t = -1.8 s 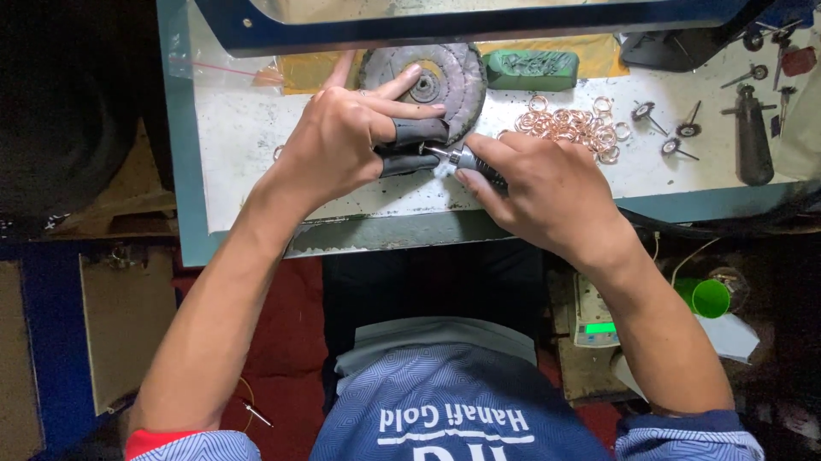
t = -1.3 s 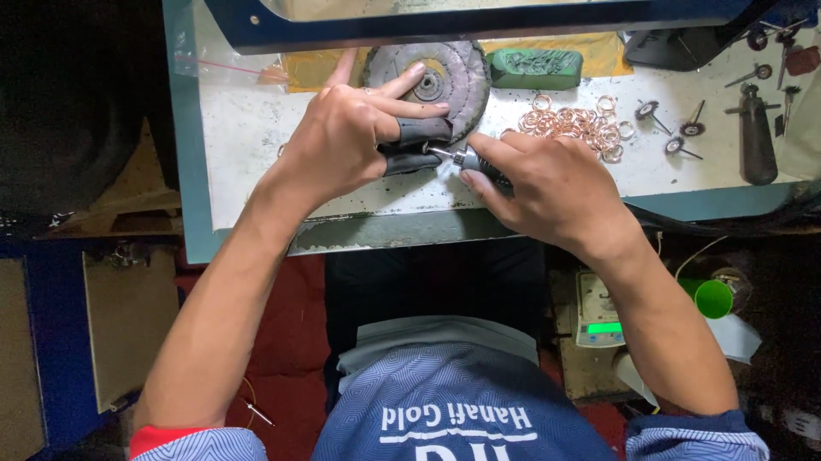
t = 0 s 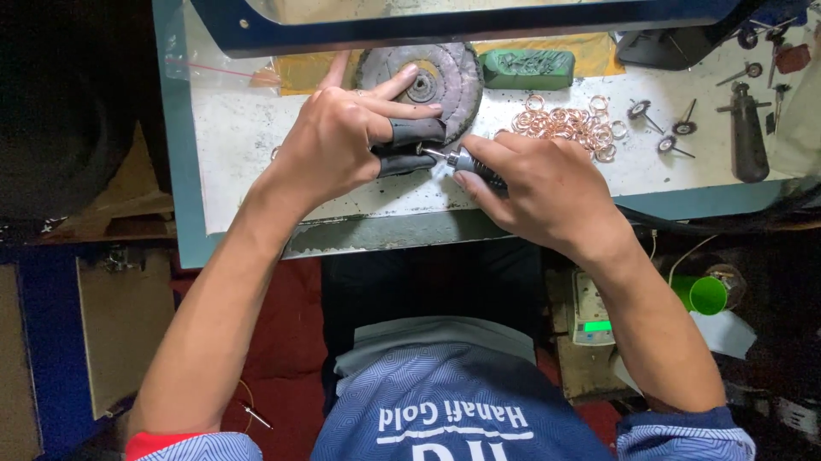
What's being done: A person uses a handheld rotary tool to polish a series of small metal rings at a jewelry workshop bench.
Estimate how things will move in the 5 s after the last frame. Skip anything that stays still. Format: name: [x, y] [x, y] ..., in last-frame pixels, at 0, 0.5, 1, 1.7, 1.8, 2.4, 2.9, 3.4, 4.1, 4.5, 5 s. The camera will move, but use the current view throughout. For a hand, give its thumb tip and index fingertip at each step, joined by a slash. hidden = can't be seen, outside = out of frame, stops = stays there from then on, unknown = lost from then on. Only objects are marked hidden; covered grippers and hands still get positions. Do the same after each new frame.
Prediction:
handheld rotary tool: [475, 164] [475, 163] [473, 166] [475, 165] [474, 165] [474, 167] [523, 185] [516, 183] [522, 234] [533, 225] [527, 225]
left hand: [363, 146]/[371, 178] [364, 146]/[383, 176] [362, 146]/[365, 182] [362, 145]/[358, 178] [362, 145]/[361, 178] [362, 146]/[360, 177] [352, 143]/[364, 190] [286, 184]/[326, 200] [450, 253]/[438, 214] [480, 258]/[464, 213] [477, 242]/[461, 194]
right hand: [459, 177]/[463, 141] [460, 175]/[465, 138] [455, 180]/[469, 146] [459, 178]/[469, 142] [458, 176]/[469, 142] [457, 177]/[468, 141] [509, 193]/[520, 159] [502, 192]/[513, 156] [478, 262]/[478, 215] [487, 252]/[494, 225] [480, 253]/[488, 224]

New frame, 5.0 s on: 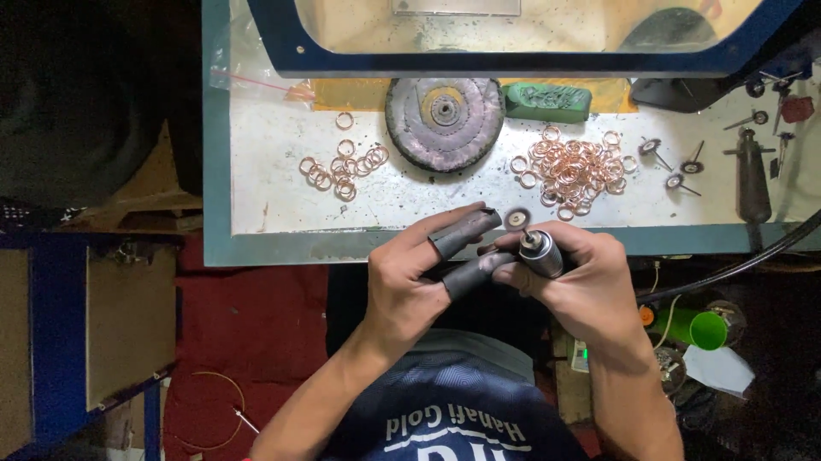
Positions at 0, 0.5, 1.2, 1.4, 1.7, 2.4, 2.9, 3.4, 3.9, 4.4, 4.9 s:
handheld rotary tool: [540, 252] [604, 205] [535, 179] [532, 178] [493, 164] [498, 175] [613, 141] [609, 143] [541, 199] [490, 196] [490, 195]
left hand: [494, 265]/[482, 219] [443, 233]/[440, 202] [444, 196]/[441, 175] [443, 203]/[432, 171] [453, 200]/[416, 202] [410, 174]/[420, 203] [400, 177]/[415, 207] [399, 173]/[410, 209] [392, 168]/[408, 209] [389, 157]/[411, 203] [396, 157]/[410, 200]
right hand: [494, 275]/[503, 248] [560, 196]/[583, 185] [524, 191]/[541, 157] [528, 189]/[533, 151] [463, 170]/[480, 149] [451, 187]/[490, 165] [597, 141]/[618, 119] [591, 141]/[614, 120] [523, 210]/[532, 172] [475, 207]/[487, 176] [477, 206]/[485, 173]

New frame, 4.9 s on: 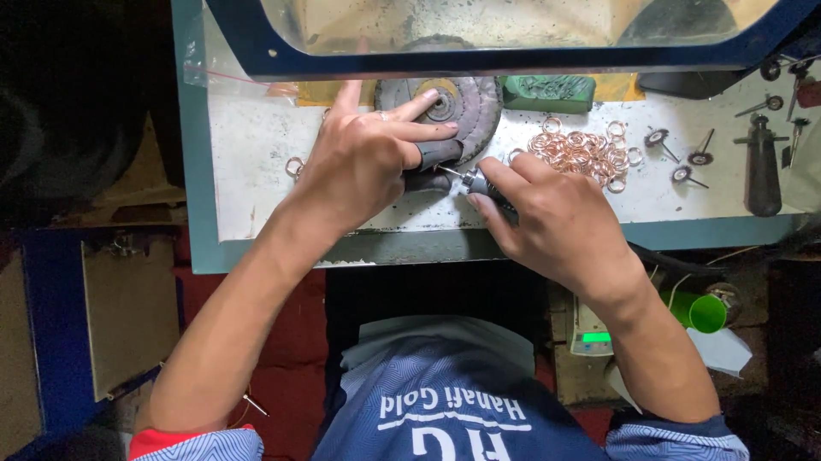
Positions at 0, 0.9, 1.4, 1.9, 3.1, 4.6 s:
handheld rotary tool: [488, 188] [491, 187] [491, 188] [492, 189] [492, 188] [597, 210]
left hand: [387, 150]/[403, 197] [385, 153]/[390, 201] [385, 150]/[401, 197] [381, 155]/[395, 198] [385, 152]/[399, 196] [369, 211]/[303, 227]
right hand: [473, 201]/[482, 165] [477, 197]/[481, 161] [474, 199]/[482, 166] [475, 199]/[480, 164] [476, 195]/[480, 163] [558, 216]/[592, 178]

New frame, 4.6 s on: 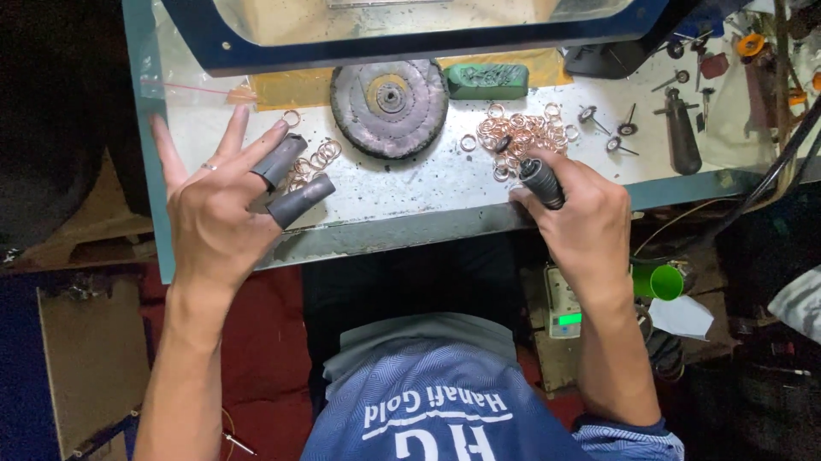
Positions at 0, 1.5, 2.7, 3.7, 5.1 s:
handheld rotary tool: [540, 181] [414, 124] [442, 143] [534, 137] [539, 126]
left hand: [331, 199]/[269, 223] [356, 172]/[362, 186] [353, 160]/[363, 185] [349, 156]/[363, 186] [341, 154]/[356, 195]
right hand: [507, 190]/[531, 152] [394, 146]/[399, 128] [417, 163]/[451, 145] [517, 141]/[536, 116] [526, 129]/[538, 108]

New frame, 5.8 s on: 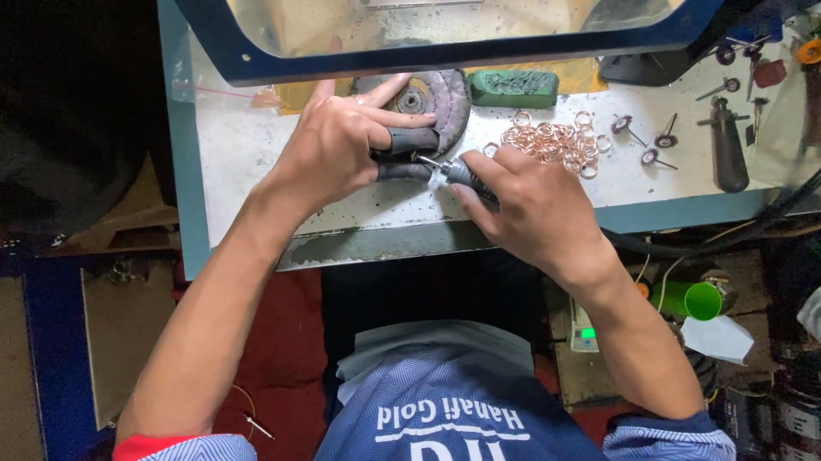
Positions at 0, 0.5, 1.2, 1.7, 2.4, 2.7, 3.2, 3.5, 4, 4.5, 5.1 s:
left hand: [371, 157]/[414, 164] [400, 154]/[383, 178] [378, 152]/[399, 168] [414, 162]/[418, 158] [416, 166]/[412, 165] [415, 166]/[413, 162] [419, 166]/[422, 156] [414, 161]/[414, 162] stops
right hand: [454, 191]/[469, 166] [450, 185]/[464, 156] [451, 187]/[465, 158] [454, 187]/[460, 156] [452, 182]/[461, 152] [452, 183]/[460, 153] [453, 183]/[459, 154] [453, 180]/[459, 153] [451, 183]/[454, 151] [451, 185]/[457, 149] [448, 187]/[460, 154]

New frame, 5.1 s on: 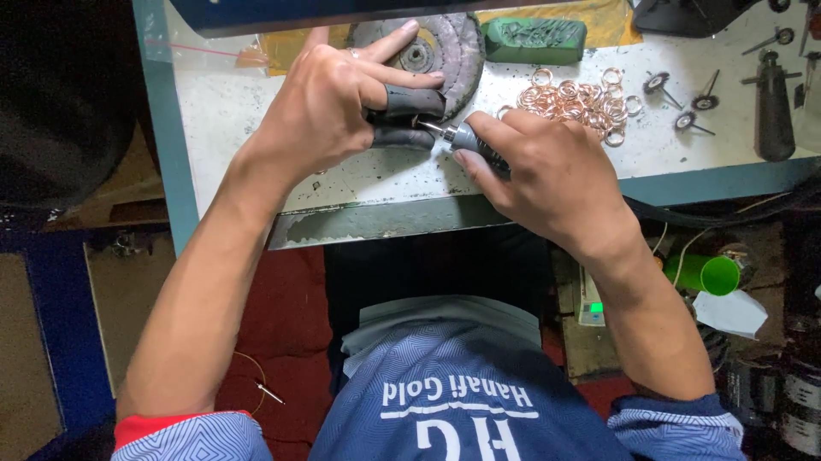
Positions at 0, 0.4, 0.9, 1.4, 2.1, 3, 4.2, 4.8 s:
handheld rotary tool: [475, 141] [546, 159] [532, 165] [466, 148] [466, 152] [518, 165] [533, 158] [536, 145]
left hand: [422, 135]/[422, 128] [355, 103]/[373, 160] [352, 111]/[400, 147] [367, 114]/[389, 147] [361, 116]/[368, 156] [348, 118]/[376, 163] [344, 170]/[287, 203] [270, 160]/[263, 178]
right hand: [459, 157]/[472, 119] [527, 166]/[544, 131] [518, 176]/[533, 137] [450, 167]/[472, 130] [457, 166]/[476, 134] [503, 177]/[520, 140] [517, 172]/[538, 143] [521, 159]/[547, 129]

